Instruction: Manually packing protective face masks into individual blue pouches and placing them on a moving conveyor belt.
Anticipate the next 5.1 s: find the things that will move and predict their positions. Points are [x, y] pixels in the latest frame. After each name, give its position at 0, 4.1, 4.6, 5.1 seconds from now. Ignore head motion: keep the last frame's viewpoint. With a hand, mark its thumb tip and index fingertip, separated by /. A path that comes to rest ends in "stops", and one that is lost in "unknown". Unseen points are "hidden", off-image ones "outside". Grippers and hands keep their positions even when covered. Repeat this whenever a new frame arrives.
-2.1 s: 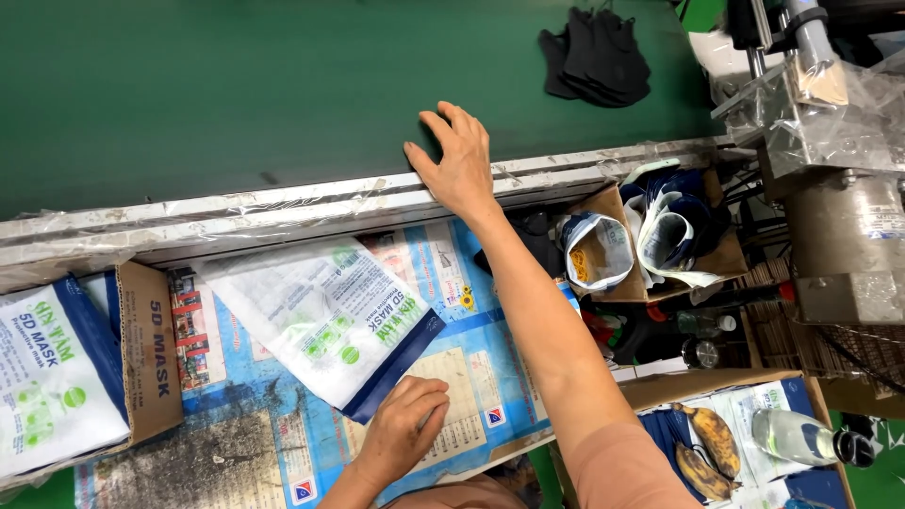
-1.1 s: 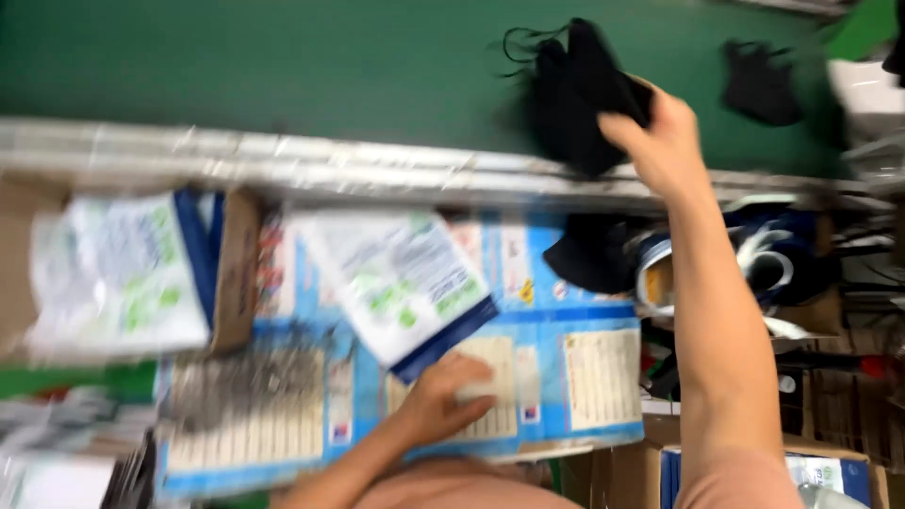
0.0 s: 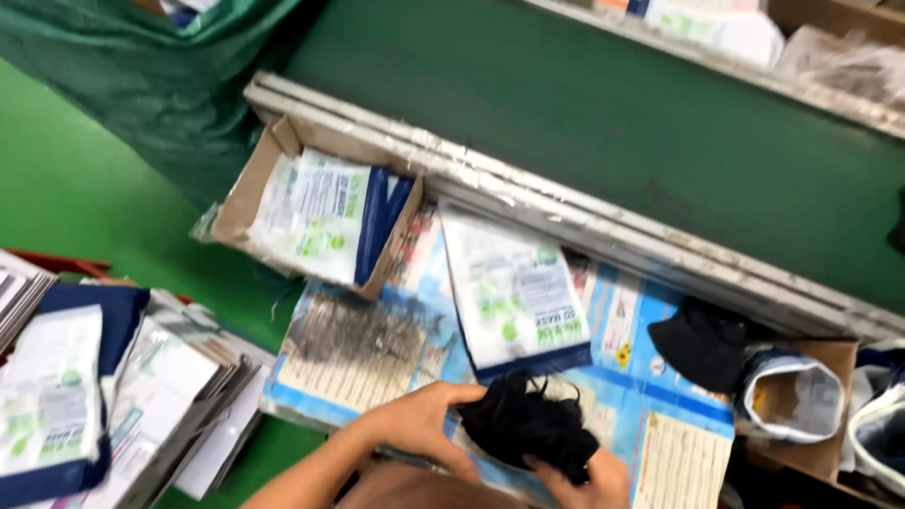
white and blue mask pouch: [518, 294] hidden [493, 390] [513, 452]

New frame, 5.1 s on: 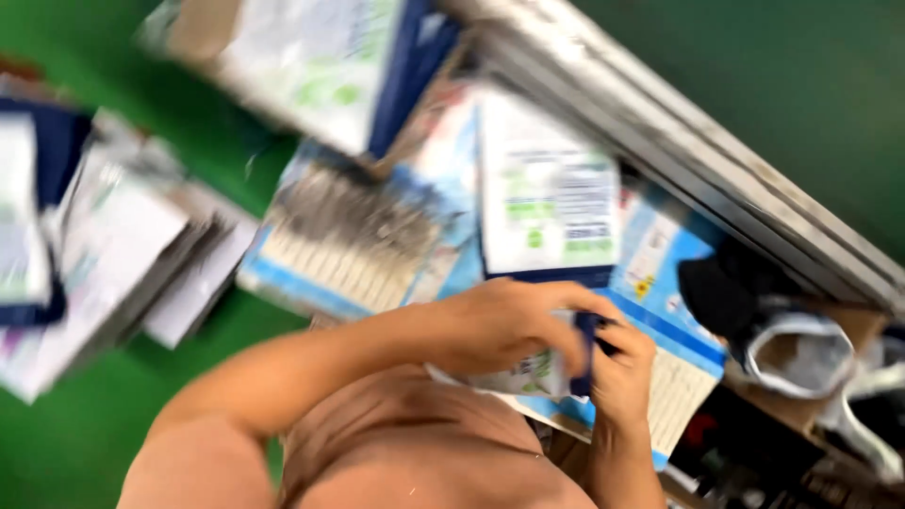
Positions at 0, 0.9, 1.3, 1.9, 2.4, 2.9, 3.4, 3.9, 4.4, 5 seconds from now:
stack of black face masks: hidden hidden outside outside outside outside outside outside [589, 283] [713, 408]
white and blue mask pouch: [530, 365] [524, 349] [510, 344] [511, 321] [517, 253] hidden hidden hidden hidden hidden
left hand: [535, 342]/[583, 363] [579, 333]/[577, 310] [576, 343]/[571, 325] [572, 290]/[575, 272] [501, 141]/[507, 122] [554, 278]/[559, 274] [537, 314]/[540, 311] [531, 310]/[532, 306] [539, 310]/[543, 281] [503, 321]/[539, 307]
right hand: [586, 336]/[582, 323] [569, 332]/[573, 318] [555, 345]/[561, 324] [554, 344]/[559, 331] [645, 340]/[618, 349] [731, 210]/[730, 208] [715, 88]/[807, 35] outside [591, 327]/[602, 298] [546, 389]/[565, 353]

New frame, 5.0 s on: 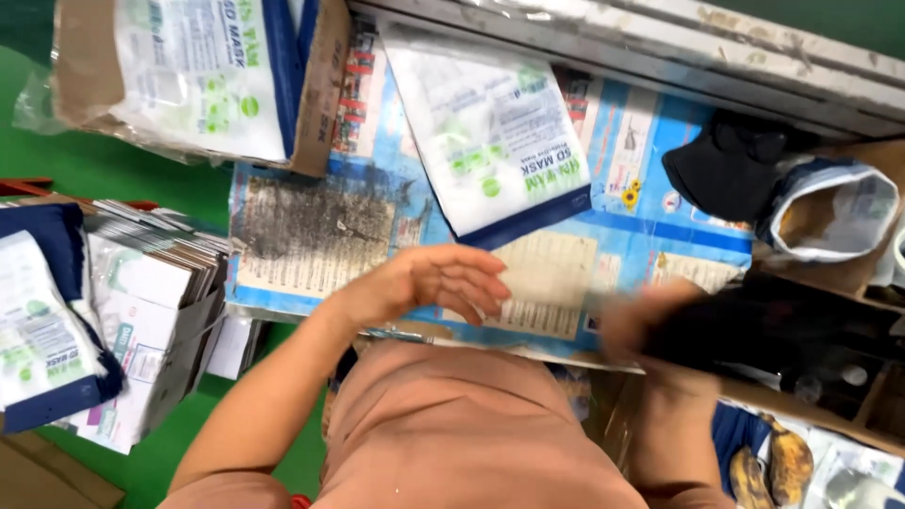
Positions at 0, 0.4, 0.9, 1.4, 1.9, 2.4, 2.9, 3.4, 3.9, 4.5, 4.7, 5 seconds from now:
stack of black face masks: [714, 332] [513, 301] [501, 339] [503, 348] [573, 314] [616, 259] [613, 264] [571, 258] [560, 336] hidden hidden hidden
white and blue mask pouch: [489, 136] [489, 136] [489, 136] [489, 136] [489, 136] [498, 140] [495, 137] [512, 135] [532, 260] [530, 334] [544, 332] [545, 334]
left hand: [440, 301]/[499, 268] [476, 345]/[502, 263] [459, 337]/[481, 287] [485, 326]/[499, 303] [509, 280]/[528, 249] [531, 242]/[524, 224] [532, 240]/[532, 229] [509, 196]/[499, 202] [534, 309]/[539, 282] [575, 350]/[579, 280] [546, 327]/[553, 307] [553, 317]/[543, 311]
right hand: [539, 346]/[552, 303] [515, 329]/[524, 299] [509, 341]/[519, 293] [510, 338]/[515, 287] [561, 319]/[559, 286] [575, 269]/[572, 253] [570, 272]/[571, 254] [550, 253]/[542, 245] [534, 295]/[549, 271] [548, 337]/[546, 329] [580, 332]/[581, 315] [566, 324]/[567, 319]

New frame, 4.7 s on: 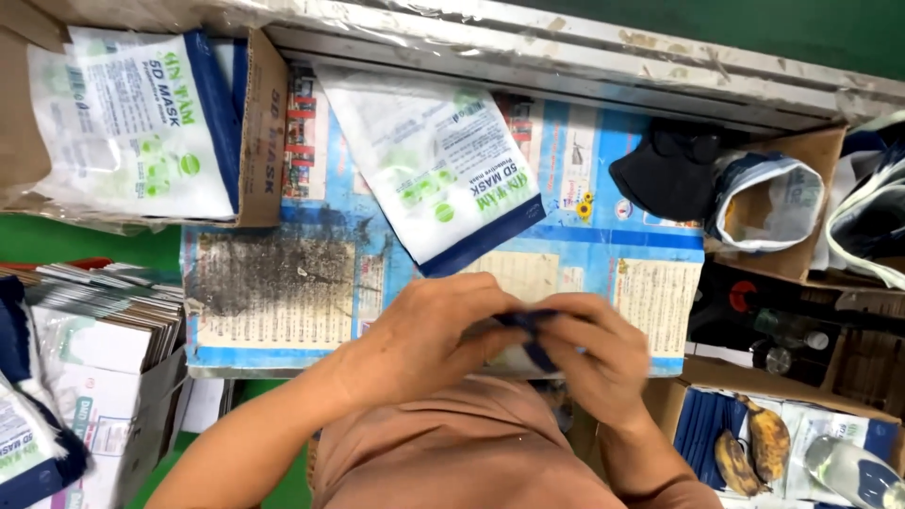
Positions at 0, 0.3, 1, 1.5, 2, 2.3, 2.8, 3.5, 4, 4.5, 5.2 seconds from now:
stack of black face masks: hidden hidden hidden hidden outside outside outside outside outside outside [484, 271]
white and blue mask pouch: [506, 346] [512, 347] [468, 322] hidden hidden hidden hidden hidden hidden hidden hidden
left hand: [512, 339]/[516, 318] [517, 327]/[507, 324] [461, 279]/[448, 271] outside [504, 316]/[504, 313] [501, 312]/[503, 307] [504, 308]/[503, 303] [503, 305]/[504, 300] [498, 294]/[499, 290] [498, 294]/[495, 254] [460, 328]/[467, 267]
right hand: [548, 337]/[545, 321] [533, 331]/[533, 326] [535, 343]/[536, 344] [574, 291]/[567, 299] [639, 37]/[661, 17] outside outside outside outside [693, 47]/[695, 9] [506, 329]/[507, 274]

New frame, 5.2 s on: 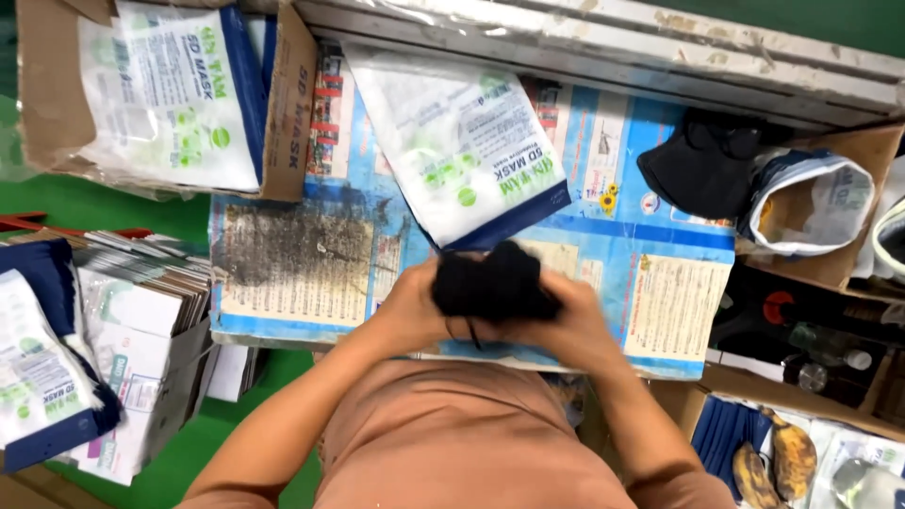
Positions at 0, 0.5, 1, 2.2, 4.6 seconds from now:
stack of black face masks: [492, 286] [506, 312] [523, 360] [542, 290] hidden
left hand: [470, 337]/[480, 274] [460, 350]/[478, 294] [496, 354]/[523, 323] [512, 253]/[504, 242] [529, 345]/[538, 326]
right hand: [520, 337]/[524, 281] [527, 346]/[540, 298] [514, 349]/[510, 290] [557, 278]/[566, 242] unknown

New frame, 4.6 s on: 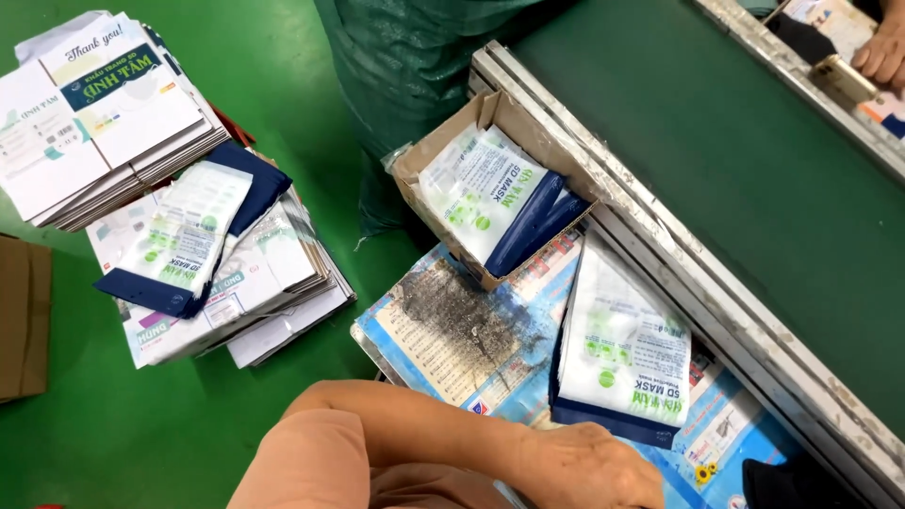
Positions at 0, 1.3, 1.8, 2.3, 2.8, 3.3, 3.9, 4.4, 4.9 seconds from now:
left hand: outside [624, 263]/[625, 255] [560, 393]/[562, 387] [531, 396]/[532, 390] [523, 390]/[522, 390] [514, 403]/[512, 404] [528, 386]/[528, 383] [531, 373]/[531, 370] [527, 364]/[529, 359]

